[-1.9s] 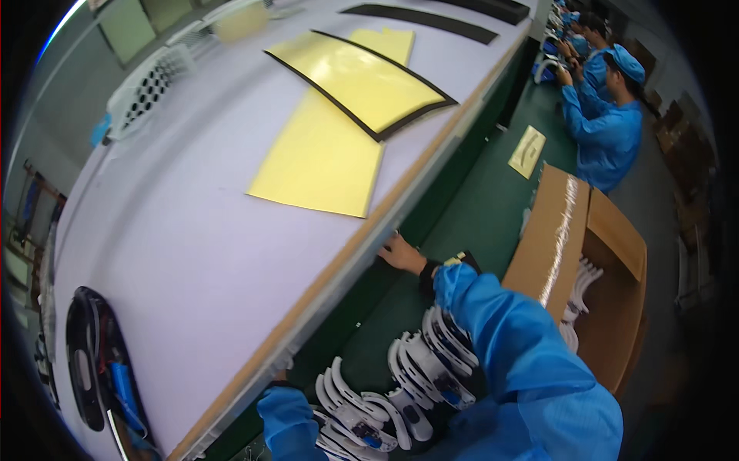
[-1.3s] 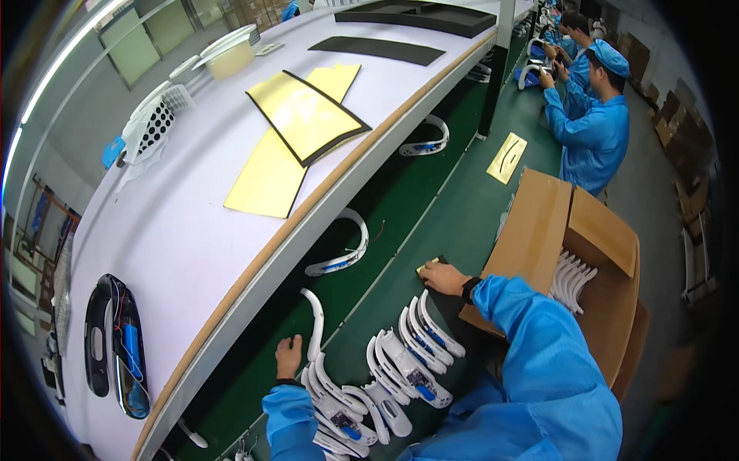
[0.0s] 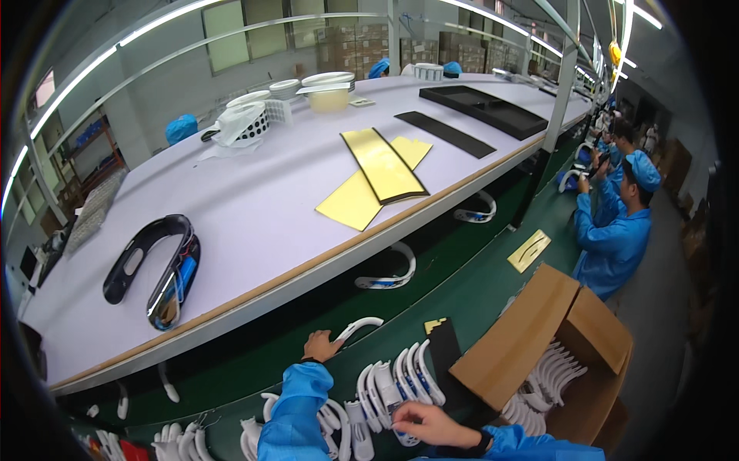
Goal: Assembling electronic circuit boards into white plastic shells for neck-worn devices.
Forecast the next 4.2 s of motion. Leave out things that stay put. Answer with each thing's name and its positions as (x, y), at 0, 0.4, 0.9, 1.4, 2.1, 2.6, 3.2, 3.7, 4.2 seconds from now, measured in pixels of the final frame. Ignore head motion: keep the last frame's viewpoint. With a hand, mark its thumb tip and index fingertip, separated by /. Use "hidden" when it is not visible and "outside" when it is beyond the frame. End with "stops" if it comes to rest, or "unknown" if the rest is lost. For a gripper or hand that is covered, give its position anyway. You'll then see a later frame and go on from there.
white shell with circuit board: (358, 326) (365, 316) (242, 456) outside outside outside outside outside outside
left hand: (340, 342)/(329, 331) (352, 335)/(348, 322) (299, 443)/(306, 429) outside outside outside/(246, 453) (197, 448)/(187, 435) outside/(239, 449) (278, 459)/(297, 443)
right hand: (396, 427)/(395, 422) (423, 418)/(422, 411) (334, 454)/(334, 449) outside outside (273, 458)/(262, 438) outside/(299, 450) outside/(244, 436) (306, 455)/(296, 431)

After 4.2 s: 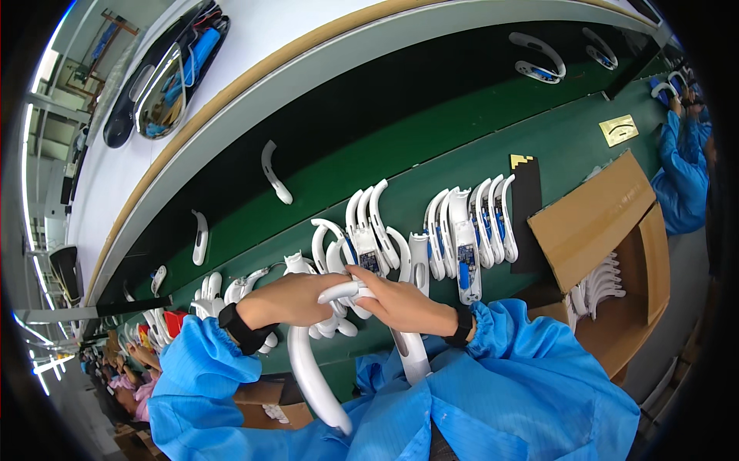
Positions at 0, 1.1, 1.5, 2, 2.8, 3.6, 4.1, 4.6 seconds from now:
white shell with circuit board: (404, 334) (428, 134) (429, 98) stops
white shell with circuit board: (273, 173) (281, 192) (285, 203) (345, 261) (303, 300) (280, 294) (325, 320) (329, 344)
white curved arm with wires: (306, 366) (422, 112) (443, 65) stops
white curved arm with wires: hidden hidden hidden (250, 310) (250, 310) (250, 310) (247, 306) (237, 325)
left hand: (325, 311)/(351, 286) (315, 171)/(305, 170) (279, 179)/(286, 176) (348, 274)/(350, 259) (352, 318)/(324, 290) (344, 309)/(317, 285) (260, 307)/(247, 307) (251, 322)/(231, 309)
right hand: (360, 303)/(352, 269) (432, 118)/(440, 121) (520, 171)/(520, 169) (518, 158)/(521, 156) (331, 331)/(329, 322) (325, 316)/(315, 267) (405, 274)/(394, 250) (351, 310)/(332, 270)

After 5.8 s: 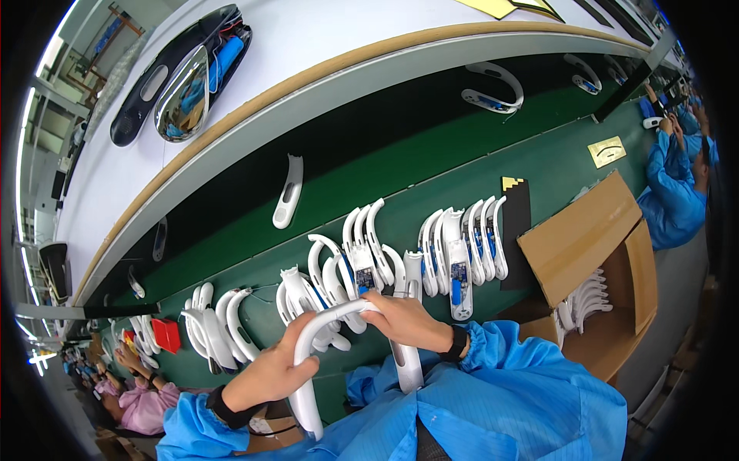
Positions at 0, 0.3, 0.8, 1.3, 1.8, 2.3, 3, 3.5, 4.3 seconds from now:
white shell with circuit board: (402, 346) (399, 328) (402, 145) (427, 121) stops
white shell with circuit board: (289, 191) (289, 191) (310, 189) (319, 194) (360, 279) (387, 282) (330, 305) (302, 325) (284, 326)
white curved arm with wires: (303, 369) (293, 339) (448, 115) (454, 89) stops
left hand: (314, 366)/(309, 317) (326, 335)/(333, 288) (315, 206)/(298, 189) (314, 198)/(311, 189) (350, 303)/(356, 293) (385, 308)/(389, 299) (385, 318)/(358, 287) (366, 338)/(335, 302) (353, 338)/(326, 311)
right hand: (366, 318)/(366, 302) (372, 300)/(377, 286) (425, 145)/(432, 152) (465, 154)/(464, 159) (516, 205)/(514, 204) (504, 189)/(504, 188) (373, 324)/(373, 317) (351, 343)/(347, 336) (339, 347)/(335, 338)

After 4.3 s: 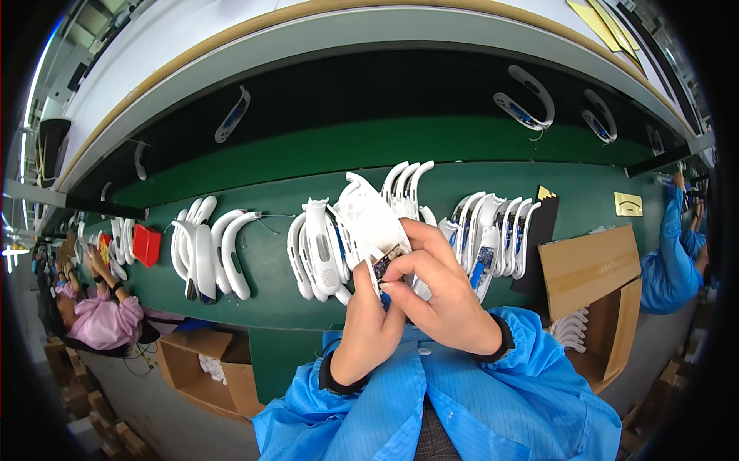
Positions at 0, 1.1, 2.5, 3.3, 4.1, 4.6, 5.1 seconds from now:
white shell with circuit board: (378, 236) (429, 284) (456, 219) hidden (493, 116) stops
white shell with circuit board: (232, 115) (232, 115) (232, 115) hidden (434, 95) (369, 225) (282, 268)
white curved arm with wires: (231, 254) (229, 252) (387, 161) hidden (517, 91) stops
left hand: (398, 287)/(379, 248) (233, 247)/(223, 221) (325, 159)/(319, 142) (335, 138)/(330, 124) (349, 149)/(356, 123) (390, 274)/(379, 245) (342, 297)/(326, 263)
right hand: (390, 290)/(393, 278) (407, 268)/(414, 220) (452, 173)/(456, 173) (542, 201)/(541, 203) (550, 208)/(551, 205) (412, 266)/(414, 258) (329, 305)/(328, 298)

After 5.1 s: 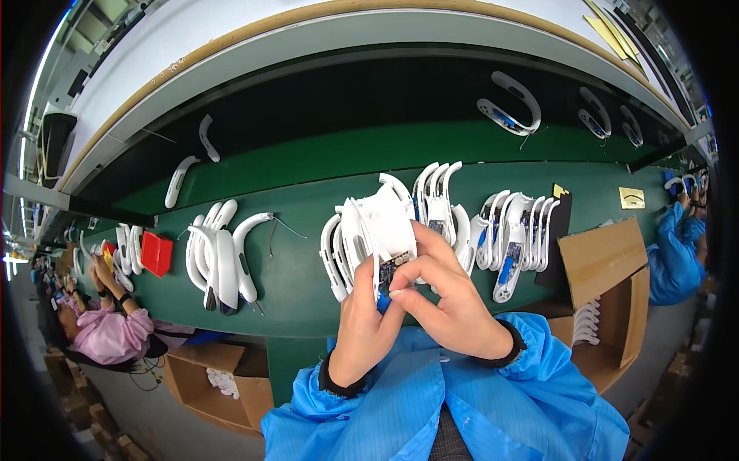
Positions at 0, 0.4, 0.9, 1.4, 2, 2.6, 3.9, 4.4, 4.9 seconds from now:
white shell with circuit board: (389, 248) (384, 246) (393, 236) (354, 232) (409, 281) (530, 270) (471, 147) (506, 134) (538, 123)
white curved shell: (207, 138) (207, 138) (207, 138) (207, 138) (207, 138) (207, 138) hidden hidden (262, 231)
white curved arm with wires: (226, 270) (226, 270) (226, 270) (226, 270) (227, 261) (350, 311) (490, 119) (520, 108) (548, 98)
left hand: (400, 291)/(382, 257) (398, 291)/(381, 257) (402, 293)/(383, 255) (379, 282)/(368, 242) (235, 260)/(221, 236) (328, 269)/(329, 223) (293, 155)/(284, 153) (290, 151)/(287, 146) (274, 241)/(262, 241)
right hand: (401, 296)/(399, 288) (394, 295)/(393, 288) (394, 297)/(395, 286) (394, 261)/(402, 202) (423, 286)/(428, 247) (404, 267)/(399, 211) (478, 141)/(484, 149) (513, 162)/(512, 167) (551, 208)/(550, 202)

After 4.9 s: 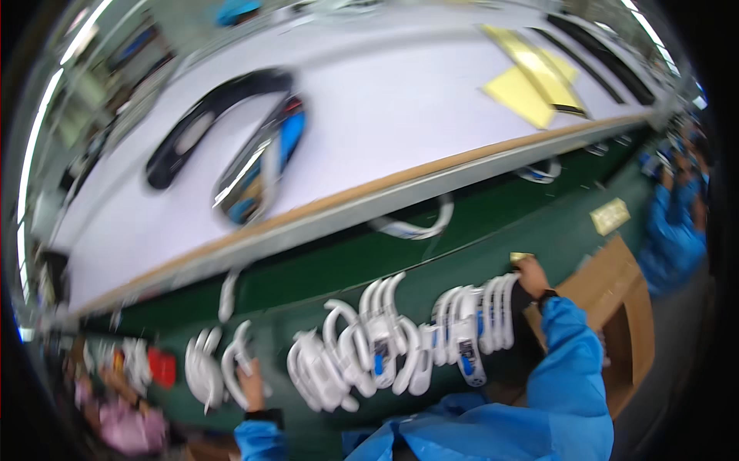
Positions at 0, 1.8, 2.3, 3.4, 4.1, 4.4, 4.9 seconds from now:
white curved shell: (244, 352) (281, 387) (281, 387) (281, 387) (281, 387) (281, 387) hidden
white shell with circuit board: (229, 294) (342, 428) (350, 453) (313, 406) (310, 415) (322, 454) outside
white curved arm with wires: (229, 369) (229, 369) (229, 369) (229, 369) (236, 374) (243, 403) (314, 460)
left hand: (254, 360)/(246, 359) (333, 388)/(338, 374) (380, 411)/(362, 390) (369, 398)/(350, 377) (232, 360)/(224, 345) (235, 371)/(221, 338) (331, 420)/(333, 379)
right hand: (518, 270)/(517, 264) (401, 385)/(400, 380) (373, 421)/(371, 414) (358, 400)/(357, 352) (360, 402)/(359, 377) (344, 404)/(333, 381) (358, 417)/(354, 398)

